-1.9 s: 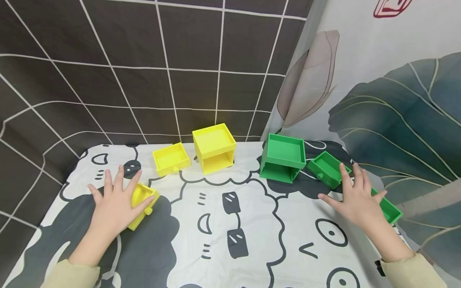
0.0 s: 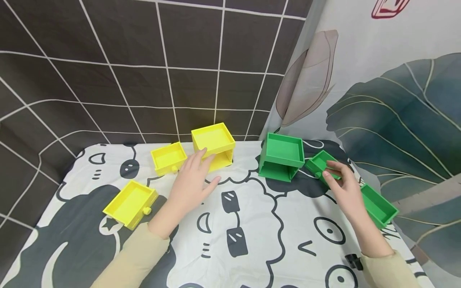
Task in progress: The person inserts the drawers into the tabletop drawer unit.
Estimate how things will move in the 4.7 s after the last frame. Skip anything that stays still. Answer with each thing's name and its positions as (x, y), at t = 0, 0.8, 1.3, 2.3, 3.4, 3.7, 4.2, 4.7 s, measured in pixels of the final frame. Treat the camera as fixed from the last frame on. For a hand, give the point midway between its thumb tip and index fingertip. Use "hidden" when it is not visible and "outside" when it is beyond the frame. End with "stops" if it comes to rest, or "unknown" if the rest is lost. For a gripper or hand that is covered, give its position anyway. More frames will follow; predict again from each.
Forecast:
left hand: (219, 166) (255, 156) (267, 147) (270, 140) stops
right hand: (331, 167) (327, 171) (325, 175) (319, 176) (321, 173) (321, 171) (329, 172) (333, 177)

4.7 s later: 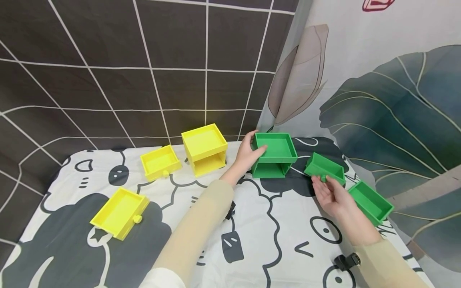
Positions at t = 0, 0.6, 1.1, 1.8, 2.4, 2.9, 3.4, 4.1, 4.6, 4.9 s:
green drawer with knob: (325, 170) (317, 176) (308, 181) (287, 183) (278, 178) (279, 178) (278, 175) (277, 173) (275, 168) (275, 165)
right hand: (327, 176) (323, 187) (314, 194) (294, 196) (284, 190) (286, 189) (282, 188) (282, 185) (279, 174) (279, 169)

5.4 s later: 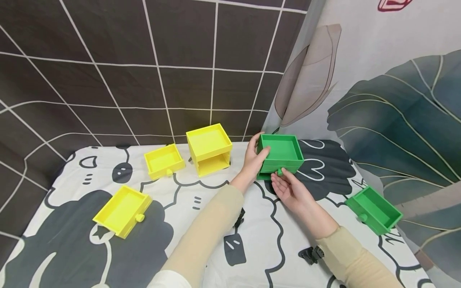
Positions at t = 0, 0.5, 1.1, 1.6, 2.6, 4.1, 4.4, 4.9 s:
right hand: (285, 171) (287, 173) (294, 188) (310, 205) (342, 212) (359, 215) (361, 215) (364, 213)

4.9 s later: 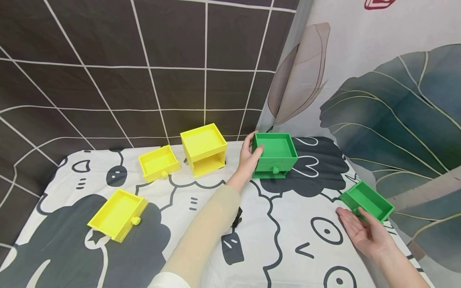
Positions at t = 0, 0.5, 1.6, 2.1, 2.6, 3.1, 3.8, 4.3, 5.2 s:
green drawer with knob: (367, 202) (368, 202) (364, 201) (358, 200) (349, 198) (337, 196) (322, 197) (314, 197) (302, 196)
right hand: (357, 208) (360, 208) (360, 208) (355, 209) (346, 208) (336, 207) (324, 209) (315, 211) (304, 211)

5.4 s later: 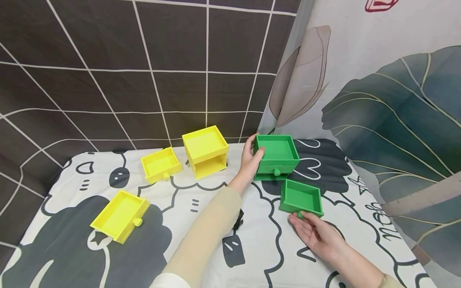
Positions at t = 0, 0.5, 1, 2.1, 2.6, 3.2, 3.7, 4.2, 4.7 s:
green drawer with knob: (301, 198) (295, 197) (290, 196) (278, 189) (278, 188) (279, 185) (278, 183) (276, 179) (274, 176)
right hand: (303, 214) (295, 215) (290, 214) (279, 206) (279, 204) (279, 200) (280, 194) (276, 185) (275, 178)

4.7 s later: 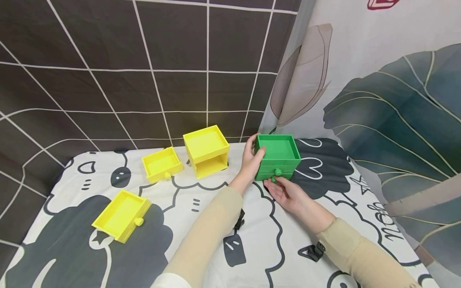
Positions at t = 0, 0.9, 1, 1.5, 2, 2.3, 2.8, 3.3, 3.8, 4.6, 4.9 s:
left hand: (265, 140) (266, 140) (265, 140) (263, 143) (255, 154) (244, 161) (224, 168) (197, 176) (178, 178) (165, 182) (163, 179)
right hand: (276, 178) (277, 182) (277, 182) (279, 179) (278, 172) (275, 169) (265, 163) (255, 154) (243, 141) (232, 129) (228, 129)

